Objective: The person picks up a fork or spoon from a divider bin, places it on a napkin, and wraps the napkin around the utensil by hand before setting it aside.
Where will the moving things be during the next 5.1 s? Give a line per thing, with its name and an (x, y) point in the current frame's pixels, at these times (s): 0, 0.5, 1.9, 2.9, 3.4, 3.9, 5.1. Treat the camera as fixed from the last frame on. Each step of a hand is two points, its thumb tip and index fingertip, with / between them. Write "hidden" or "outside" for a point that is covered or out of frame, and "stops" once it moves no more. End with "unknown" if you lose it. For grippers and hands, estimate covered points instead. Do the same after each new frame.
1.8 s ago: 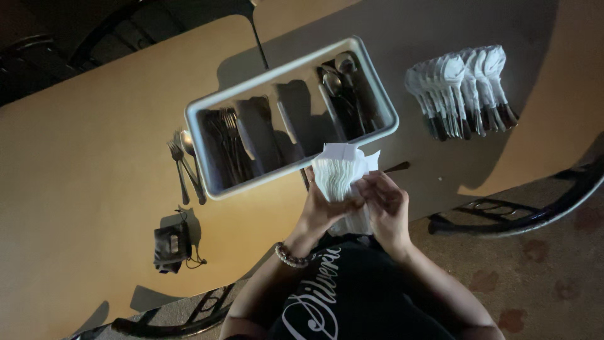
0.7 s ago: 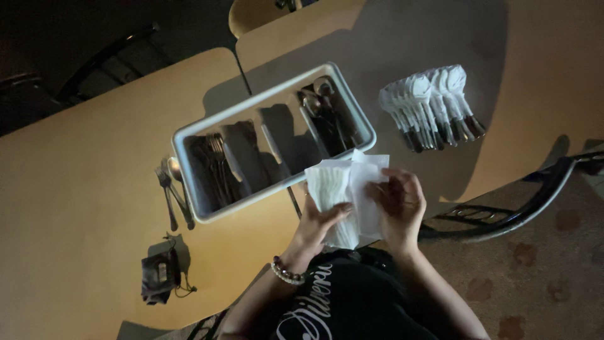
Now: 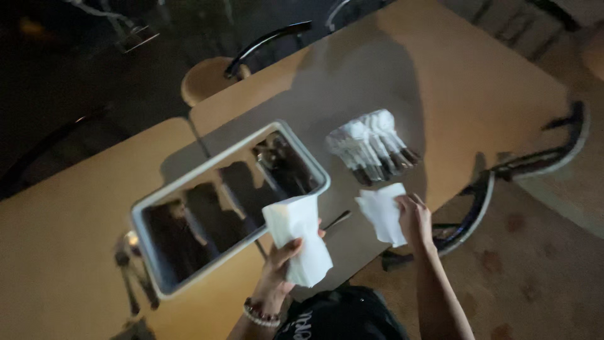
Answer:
stack of white paper napkins: (298, 236) (324, 234) (336, 221) (329, 214) (329, 215) (331, 214) (328, 228)
loose white paper napkins: (383, 212) (378, 216) (371, 225) (359, 234) (360, 234) (357, 239) (362, 227)
left hand: (300, 243)/(308, 218) (328, 241)/(325, 221) (346, 237)/(332, 207) (344, 230)/(319, 203) (339, 235)/(321, 205) (344, 233)/(317, 205) (341, 238)/(317, 211)
right hand: (400, 204)/(396, 199) (398, 209)/(380, 205) (369, 226)/(367, 217) (358, 235)/(354, 228) (360, 228)/(354, 224) (353, 234)/(351, 227) (362, 223)/(361, 217)

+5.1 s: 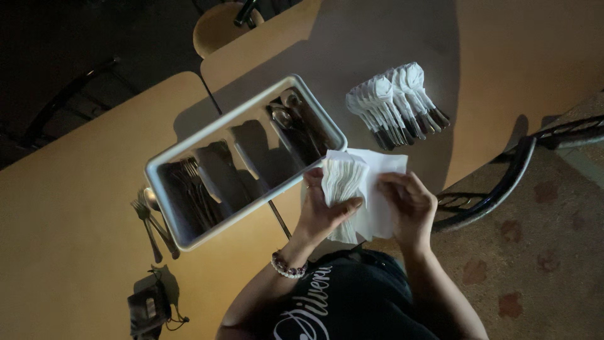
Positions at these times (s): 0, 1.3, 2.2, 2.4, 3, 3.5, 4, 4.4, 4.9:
stack of white paper napkins: (343, 193) (321, 201) (295, 217) (287, 219) stops
loose white paper napkins: (381, 192) (369, 192) (304, 205) (302, 217) (292, 215) (267, 220) (266, 222) (265, 220) (262, 217)
left hand: (357, 202)/(333, 172) (333, 211)/(309, 175) (292, 211)/(285, 206) (250, 211)/(261, 199) (265, 211)/(264, 206) (246, 222)/(249, 225) (249, 223)/(250, 218) (255, 223)/(259, 217) (250, 223)/(256, 223)
right hand: (382, 187)/(381, 180) (373, 183)/(382, 170) (300, 193)/(287, 175) (295, 213)/(273, 186) (307, 181)/(304, 175) (330, 199)/(327, 197) (289, 198)/(290, 193) (260, 214)/(267, 201) (255, 210)/(264, 197)

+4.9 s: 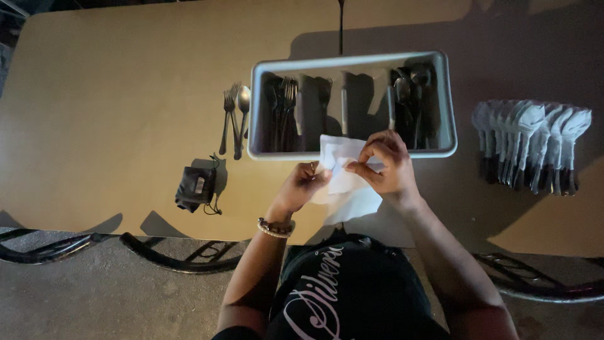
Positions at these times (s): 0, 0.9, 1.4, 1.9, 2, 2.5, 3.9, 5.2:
loose white paper napkins: (347, 177) (352, 184) (356, 194) (352, 202) (346, 199) (261, 209) (262, 189) (218, 213)
nested metal fork and spoon: hidden hidden hidden hidden hidden (318, 123) (403, 94) (258, 164)
left hand: (331, 176)/(334, 178) (335, 185)/(331, 180) (333, 187)/(338, 185) (337, 195)/(338, 181) (331, 192)/(330, 184) (239, 217)/(236, 214) (246, 198)/(246, 202) (205, 226)/(204, 241)
right hand: (349, 167)/(366, 161) (353, 181)/(368, 167) (355, 179)/(373, 169) (350, 195)/(346, 161) (346, 194)/(341, 163) (311, 119)/(311, 118) (402, 94)/(402, 90) (267, 178)/(266, 181)

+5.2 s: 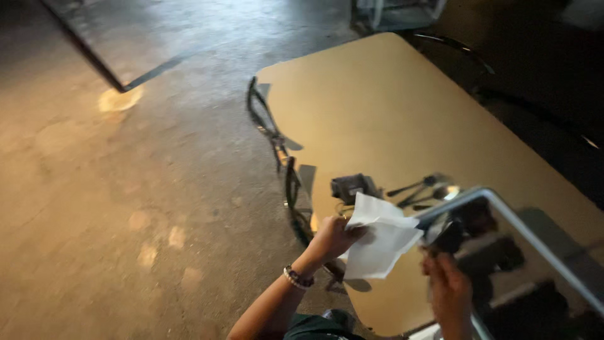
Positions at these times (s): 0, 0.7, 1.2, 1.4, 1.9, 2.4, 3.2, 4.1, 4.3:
loose white paper napkins: (379, 235) (312, 216) (337, 215) (340, 213) (430, 262) (473, 336) (490, 330) outside outside
nested metal fork and spoon: (440, 247) (351, 249) (358, 236) (361, 238) (497, 297) outside outside outside outside
left hand: (363, 231)/(348, 235) (299, 212)/(301, 208) (322, 205)/(311, 211) (327, 203)/(327, 201) (413, 277)/(417, 270) (476, 313)/(493, 308) (495, 307)/(484, 308) (518, 317)/(528, 318) (528, 319)/(536, 318)
right hand: (433, 263)/(428, 263) (354, 260)/(345, 240) (360, 252)/(349, 234) (364, 253)/(353, 234) (489, 316)/(490, 295) outside outside/(472, 337) outside/(481, 339) outside

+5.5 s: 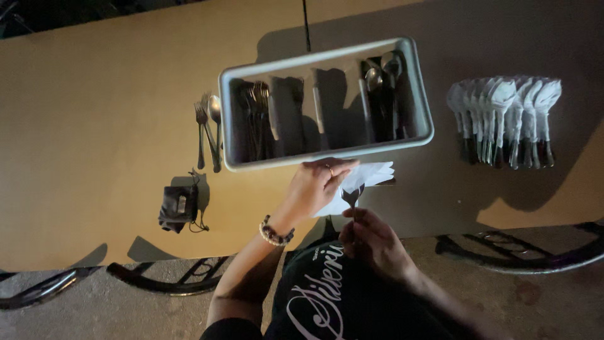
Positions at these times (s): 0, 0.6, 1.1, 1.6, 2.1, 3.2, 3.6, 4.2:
loose white paper napkins: (353, 185) (382, 194) (393, 200) (402, 206) (384, 209) (377, 195) (378, 202) (377, 202)
nested metal fork and spoon: (354, 210) (380, 220) (390, 224) (391, 215) (389, 214) (384, 205) (382, 214) (383, 214)
left hand: (345, 173)/(355, 162) (373, 188)/(387, 179) (392, 187)/(404, 173) (393, 180)/(406, 168) (392, 182)/(404, 168) (385, 184)/(402, 163) (384, 179)/(393, 164) (386, 178)/(395, 163)
right hand: (358, 226)/(346, 217) (406, 189)/(408, 170) (410, 188)/(408, 186) (434, 198)/(408, 179) (412, 178)/(418, 175) (376, 215)/(382, 192) (427, 217)/(440, 200) (404, 221)/(412, 222)

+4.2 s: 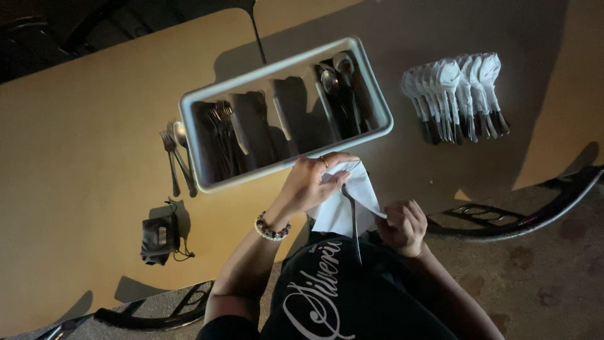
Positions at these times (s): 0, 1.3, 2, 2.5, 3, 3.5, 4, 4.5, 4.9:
loose white paper napkins: (347, 199) (338, 194) (331, 196) (314, 202) (287, 223) (272, 218) (201, 240) (188, 243) (181, 243)
nested metal fork and spoon: (353, 210) (343, 211) (333, 215) (325, 213) (299, 229) (287, 223) (216, 242) (200, 244) (186, 251)
left hand: (350, 175)/(355, 159) (332, 214)/(321, 175) (328, 218)/(331, 187) (261, 243)/(283, 247) (289, 205)/(282, 204) (260, 204)/(255, 218) (200, 234)/(209, 238) (191, 240)/(195, 238) (171, 248)/(175, 236)
right hand: (379, 213)/(386, 212) (349, 171)/(345, 166) (338, 178)/(332, 169) (314, 169)/(314, 168) (275, 197)/(275, 190) (271, 212)/(261, 200) (238, 241)/(224, 237) (227, 241)/(219, 237) (204, 219)/(193, 221)

